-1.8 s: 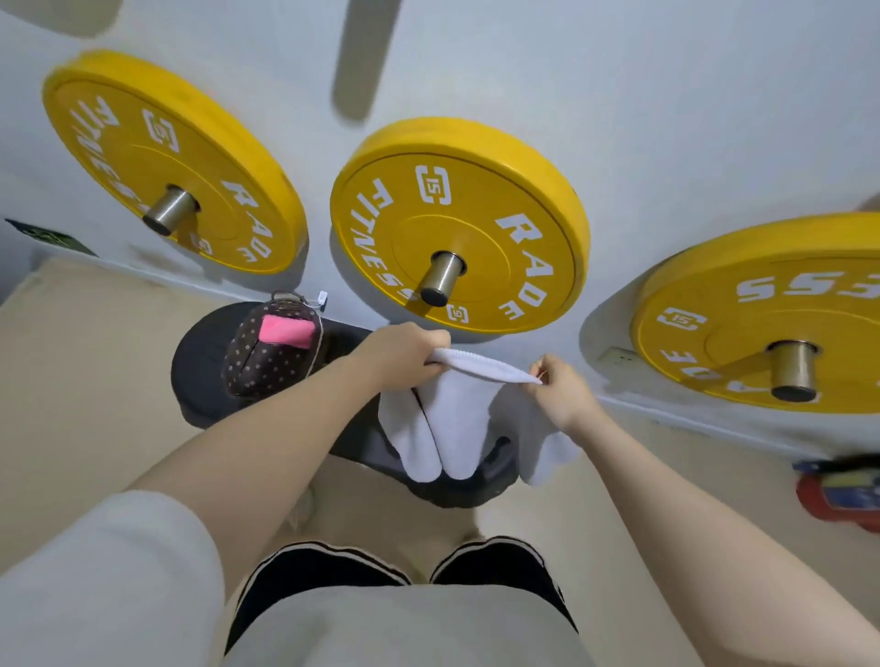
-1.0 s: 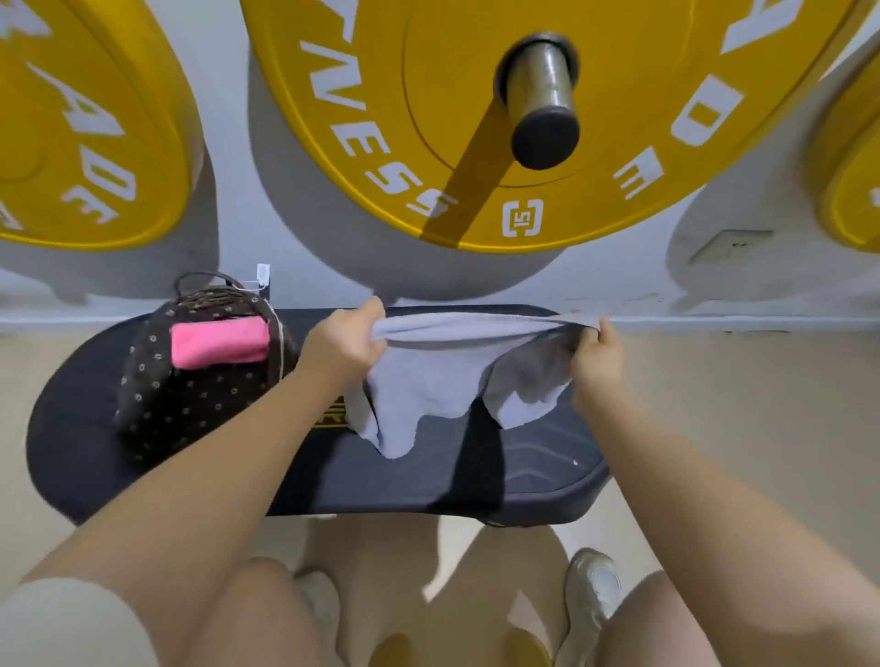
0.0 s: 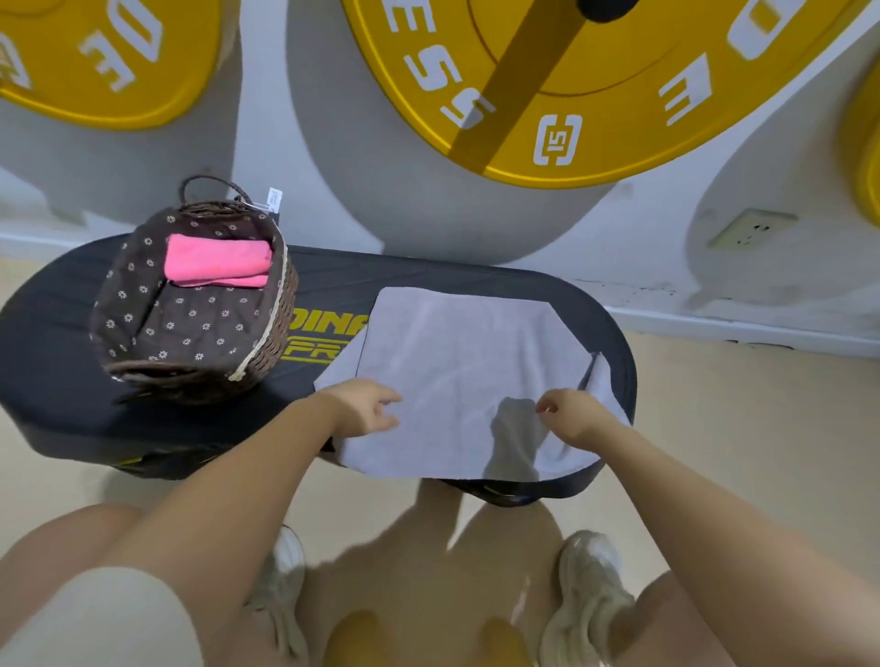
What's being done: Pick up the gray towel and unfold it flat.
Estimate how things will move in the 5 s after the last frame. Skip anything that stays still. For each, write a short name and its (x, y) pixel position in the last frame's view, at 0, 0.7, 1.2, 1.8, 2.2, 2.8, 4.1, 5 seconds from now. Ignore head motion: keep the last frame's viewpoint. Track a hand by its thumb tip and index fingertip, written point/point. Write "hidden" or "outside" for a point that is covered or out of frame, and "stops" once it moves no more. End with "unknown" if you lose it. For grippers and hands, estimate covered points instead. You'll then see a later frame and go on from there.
gray towel: (467, 382) (472, 354) (456, 350) (418, 365) (429, 365) (425, 364) (437, 364) (444, 366)
left hand: (392, 417)/(395, 395) (350, 360)/(356, 347) (336, 390)/(347, 382) (310, 379)/(298, 387) (292, 405)/(298, 388) (523, 340)/(541, 324) (544, 385)/(546, 339) (549, 362)/(557, 304)
right hand: (546, 408)/(537, 409) (380, 323)/(368, 325) (378, 330)/(364, 324) (354, 280)/(340, 273) (361, 340)/(341, 301) (595, 358)/(600, 353) (592, 344)/(587, 351) (614, 308)/(613, 309)

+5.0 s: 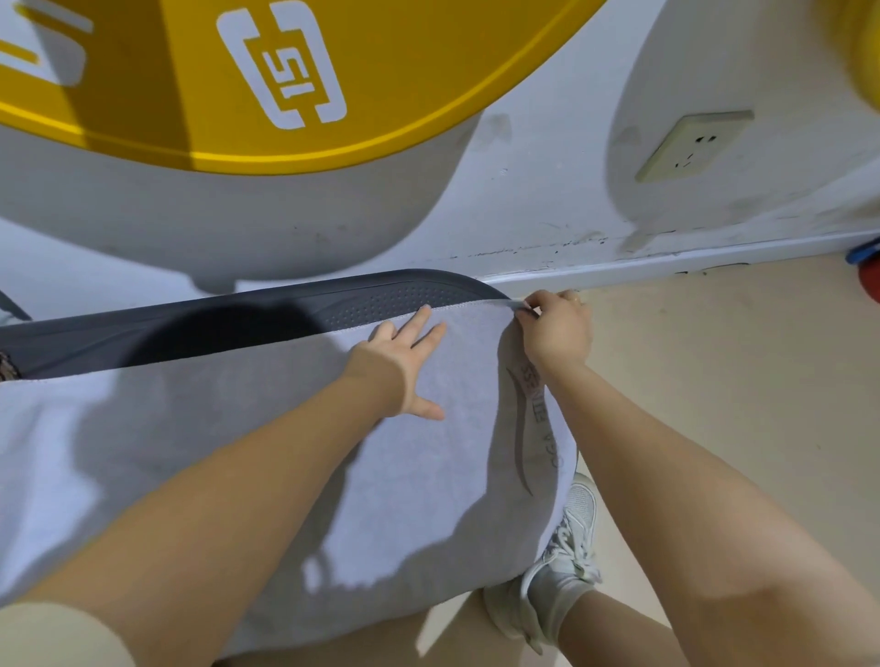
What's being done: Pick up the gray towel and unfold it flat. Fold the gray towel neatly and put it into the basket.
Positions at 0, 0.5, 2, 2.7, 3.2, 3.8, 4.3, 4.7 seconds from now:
gray towel: (296, 461) (283, 464) (187, 547) (139, 517) (137, 522) (136, 595) (175, 611) (164, 622)
left hand: (447, 409)/(445, 316) (423, 452)/(410, 384) (240, 585)/(245, 511) outside (24, 646)/(10, 661) (210, 602)/(195, 639) (208, 627)/(224, 618) (195, 635)/outside
right hand: (525, 303)/(526, 300) (448, 444)/(454, 384) (322, 553)/(322, 534) (88, 622)/(136, 560) (70, 595)/(99, 590) (227, 606)/(211, 580) (232, 642)/(209, 636) (238, 621)/(216, 618)

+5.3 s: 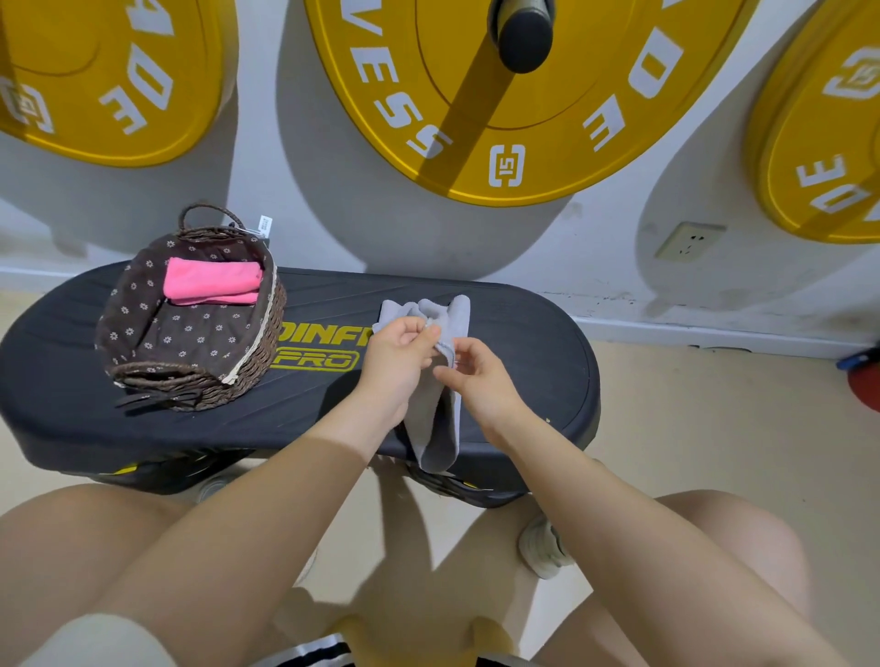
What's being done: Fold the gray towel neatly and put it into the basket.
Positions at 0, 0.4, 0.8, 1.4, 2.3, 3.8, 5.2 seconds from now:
gray towel: (432, 378) (429, 375) (448, 363) (458, 371) (466, 260) (452, 361) (446, 362)
left hand: (434, 327)/(436, 331) (378, 288)/(371, 287) (363, 286)/(343, 272) (339, 293)/(319, 281) (361, 197)/(352, 174) (365, 351)/(374, 352) (396, 324)/(401, 327)
right hand: (438, 373)/(439, 351) (473, 384)/(472, 390) (549, 361)/(547, 369) (616, 352)/(617, 340) (606, 211)/(599, 203) (531, 346)/(534, 340) (460, 343)/(459, 334)

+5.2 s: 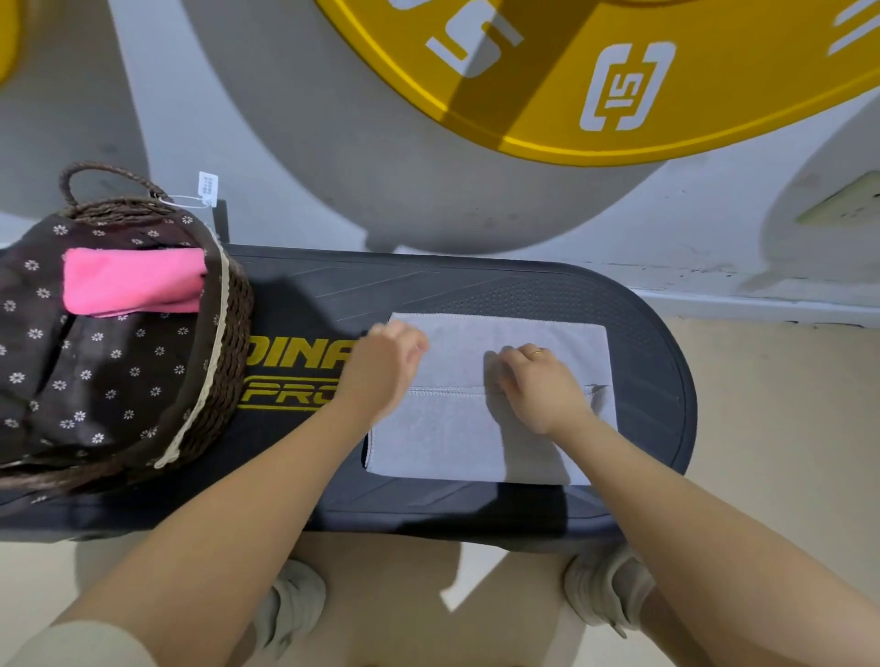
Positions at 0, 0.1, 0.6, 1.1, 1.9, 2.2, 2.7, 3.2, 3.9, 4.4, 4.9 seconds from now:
gray towel: (484, 399) (488, 398) (498, 401) (498, 385) (487, 370) (496, 374) (499, 376) (505, 380) (514, 418) (515, 416) (461, 423)
left hand: (411, 347)/(417, 346) (442, 391)/(440, 382) (433, 395)/(415, 399) (424, 357)/(422, 354) (400, 321)/(386, 294) (453, 398)/(435, 343) (429, 414)/(434, 382) (399, 413)/(407, 406) (471, 422)/(477, 391) (534, 447)/(531, 357) (408, 394)/(423, 403)
right hand: (504, 370)/(500, 351) (538, 382)/(536, 359) (595, 395)/(604, 404) (615, 330)/(604, 342) (576, 326)/(592, 304) (487, 401)/(501, 350) (565, 434)/(571, 390) (618, 407)/(620, 407) (606, 388)/(628, 392) (592, 399)/(586, 378) (408, 440)/(422, 379)

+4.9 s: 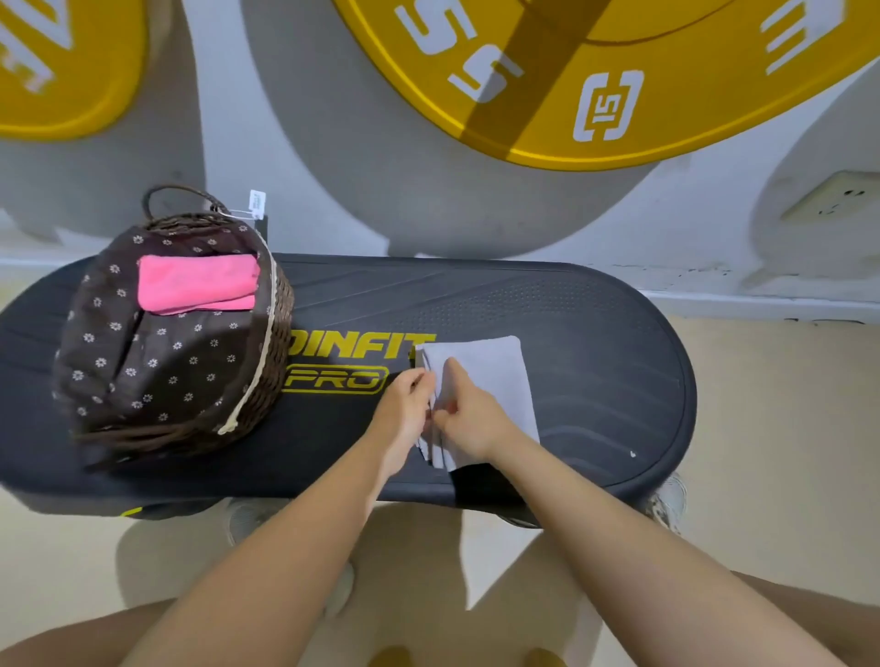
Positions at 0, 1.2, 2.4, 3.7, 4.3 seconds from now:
gray towel: (480, 399) (473, 394) (416, 395) (124, 357) (160, 324)
left hand: (432, 374)/(445, 382) (477, 413)/(475, 347) (405, 356)/(398, 324) (153, 340)/(161, 322) (159, 317)/(133, 321)
right hand: (434, 411)/(444, 362) (491, 384)/(529, 356) (417, 399)/(412, 362) (223, 354)/(237, 311) (223, 311)/(259, 278)

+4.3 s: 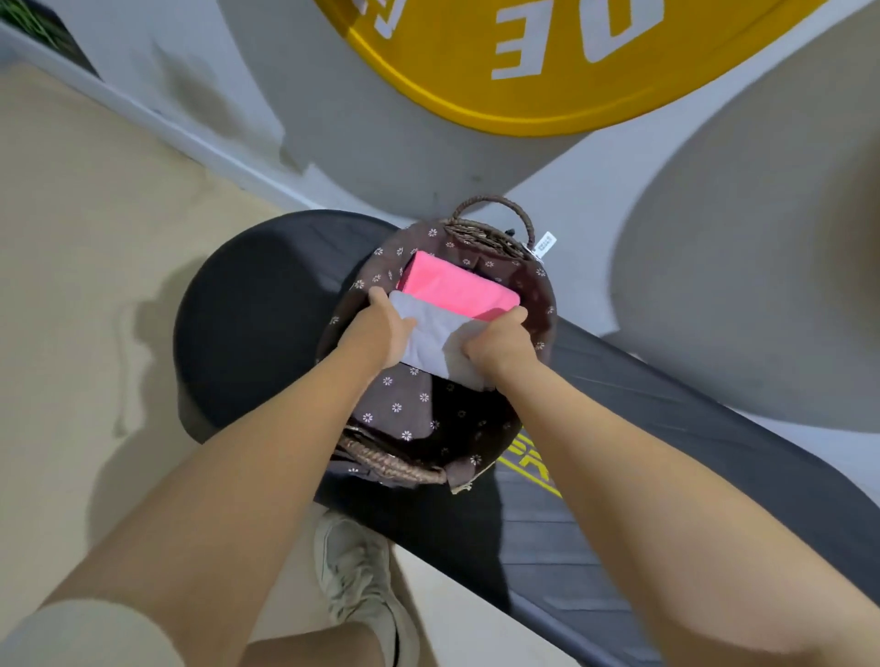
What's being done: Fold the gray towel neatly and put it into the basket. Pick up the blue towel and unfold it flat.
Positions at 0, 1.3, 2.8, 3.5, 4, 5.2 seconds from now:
gray towel: (440, 340) (436, 359) stops
left hand: (408, 314)/(376, 302) (602, 485)/(604, 471) unknown
right hand: (473, 340)/(512, 320) (714, 598)/(673, 535) unknown

